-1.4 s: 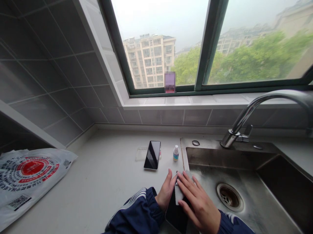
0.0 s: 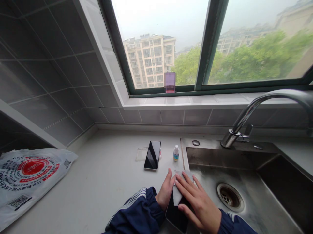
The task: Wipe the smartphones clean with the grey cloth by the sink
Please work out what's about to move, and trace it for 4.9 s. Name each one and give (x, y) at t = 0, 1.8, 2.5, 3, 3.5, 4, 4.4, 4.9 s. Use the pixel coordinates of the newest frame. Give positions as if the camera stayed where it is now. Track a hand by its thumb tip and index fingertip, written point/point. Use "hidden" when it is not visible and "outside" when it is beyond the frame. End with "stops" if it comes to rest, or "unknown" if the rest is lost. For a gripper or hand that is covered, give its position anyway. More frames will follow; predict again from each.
lilac smartphone: (179, 206) (176, 193) (174, 191) (175, 193) (176, 193) (176, 193) (174, 192) (178, 199)
grey cloth: (182, 187) (183, 193) (176, 201) (181, 190) (183, 184) (177, 203) (172, 207) (178, 184)
left hand: (172, 168)/(189, 170) (173, 172)/(187, 174) (161, 165)/(182, 171) (164, 164)/(186, 170) unknown
right hand: (182, 203)/(176, 181) (182, 206)/(174, 191) (180, 228)/(172, 210) (183, 202)/(176, 183) (186, 194)/(180, 176) (177, 227)/(167, 211) (170, 233)/(162, 204) (175, 205)/(168, 184)

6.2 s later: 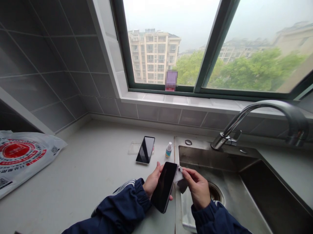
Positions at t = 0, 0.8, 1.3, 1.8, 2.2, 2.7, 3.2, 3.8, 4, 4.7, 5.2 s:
lilac smartphone: (164, 187) (157, 181) (163, 190) (163, 190) (164, 196) (164, 198) (164, 196) (164, 195) (164, 195) (163, 187) (162, 187)
grey cloth: (181, 179) (180, 177) (181, 175) (172, 179) (175, 180) (170, 176) (170, 178) (172, 178) (172, 179) (168, 192) (167, 190)
left hand: (162, 162)/(174, 169) (152, 159)/(170, 165) (158, 162)/(177, 171) (160, 163)/(177, 170) (163, 165)/(181, 173) (161, 165)/(179, 172) (159, 163)/(178, 173) (160, 163)/(180, 173) (160, 163)/(180, 173) (154, 161)/(175, 170) (153, 161)/(176, 173)
right hand: (184, 172)/(183, 169) (184, 173)/(183, 163) (183, 181)/(183, 177) (167, 197)/(163, 178) (168, 195)/(168, 172) (164, 204)/(162, 179) (164, 203)/(159, 182) (168, 196)/(164, 177) (166, 202)/(162, 180) (160, 222)/(156, 204) (159, 218)/(154, 197)

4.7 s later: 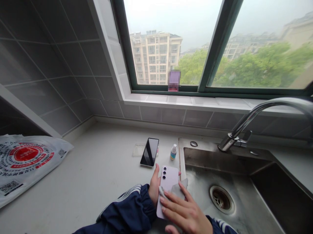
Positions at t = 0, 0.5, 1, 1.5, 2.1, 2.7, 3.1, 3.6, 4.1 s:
lilac smartphone: (168, 192) (168, 191) (171, 201) (169, 192) (171, 200) (168, 191) (165, 188) stops
grey cloth: (174, 197) (173, 195) (175, 184) (169, 200) (174, 184) (171, 200) (177, 197) (174, 199) (174, 197)
left hand: (158, 164)/(181, 174) (157, 164)/(181, 177) (163, 166)/(184, 175) (157, 164)/(181, 176) (163, 165)/(183, 174) (156, 164)/(178, 180) (153, 163)/(177, 179) (153, 163)/(175, 176) (154, 162)/(178, 179)
right hand: (167, 230)/(162, 210) (166, 226)/(160, 202) (168, 213)/(165, 186) outside/(158, 214) (169, 211)/(165, 188) (166, 224)/(161, 221) (176, 219)/(172, 216) (173, 225)/(170, 216) (175, 216)/(168, 211)

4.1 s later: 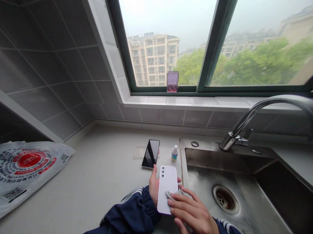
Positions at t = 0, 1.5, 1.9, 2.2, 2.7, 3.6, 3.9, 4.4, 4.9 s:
lilac smartphone: (168, 189) (171, 196) (171, 193) (171, 193) (171, 194) (172, 194) (172, 194) (172, 194) (170, 191)
grey cloth: (177, 198) (177, 191) (173, 203) (173, 202) (173, 201) (172, 204) (173, 203) stops
left hand: (155, 164)/(180, 180) (162, 166)/(186, 176) (159, 166)/(184, 180) (159, 166)/(179, 170) (159, 166)/(179, 171) (159, 166)/(180, 172) (158, 167)/(179, 170) (159, 166)/(180, 170) (157, 165)/(177, 168)
right hand: (178, 218)/(171, 213) (176, 210)/(169, 194) (170, 225)/(164, 219) (170, 225)/(161, 219) (169, 228)/(162, 217) (168, 230)/(159, 223) (169, 228)/(161, 223) (168, 232)/(163, 217) (170, 228)/(163, 217)

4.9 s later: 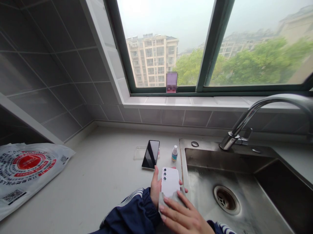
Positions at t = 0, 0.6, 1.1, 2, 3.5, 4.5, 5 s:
lilac smartphone: (170, 192) (169, 192) (173, 204) (173, 201) (173, 201) (173, 208) (173, 204)
grey cloth: (172, 201) (178, 194) (183, 185) (174, 186) (174, 185) (179, 184) (180, 186)
left hand: (157, 165)/(177, 168) (155, 165)/(176, 167) (168, 170)/(185, 172) (164, 167)/(183, 173) (164, 167)/(183, 174) (170, 173)/(188, 176) (167, 168)/(186, 175)
right hand: (170, 229)/(164, 218) (180, 211)/(172, 203) (178, 202)/(176, 180) (171, 218)/(168, 193) (172, 218)/(167, 192) (178, 201)/(176, 179) (176, 205)/(171, 185)

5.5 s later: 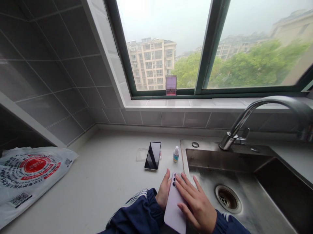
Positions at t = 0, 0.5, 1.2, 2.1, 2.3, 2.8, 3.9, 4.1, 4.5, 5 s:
grey cloth: (183, 185) (180, 184) (178, 189) (180, 184) (180, 184) (180, 184) (181, 184) (180, 184) (181, 183) (180, 185)
left hand: (170, 168)/(188, 175) (171, 169)/(188, 177) (171, 170)/(187, 177) (172, 170)/(188, 177) (173, 171)/(188, 177) stops
right hand: (180, 203)/(174, 183) (180, 206)/(173, 188) (179, 214)/(170, 196) (179, 207)/(173, 187) (181, 206)/(173, 188) (180, 204)/(174, 185) (179, 204)/(174, 182) (178, 206)/(173, 184) (181, 200)/(176, 181) (180, 203)/(175, 183)

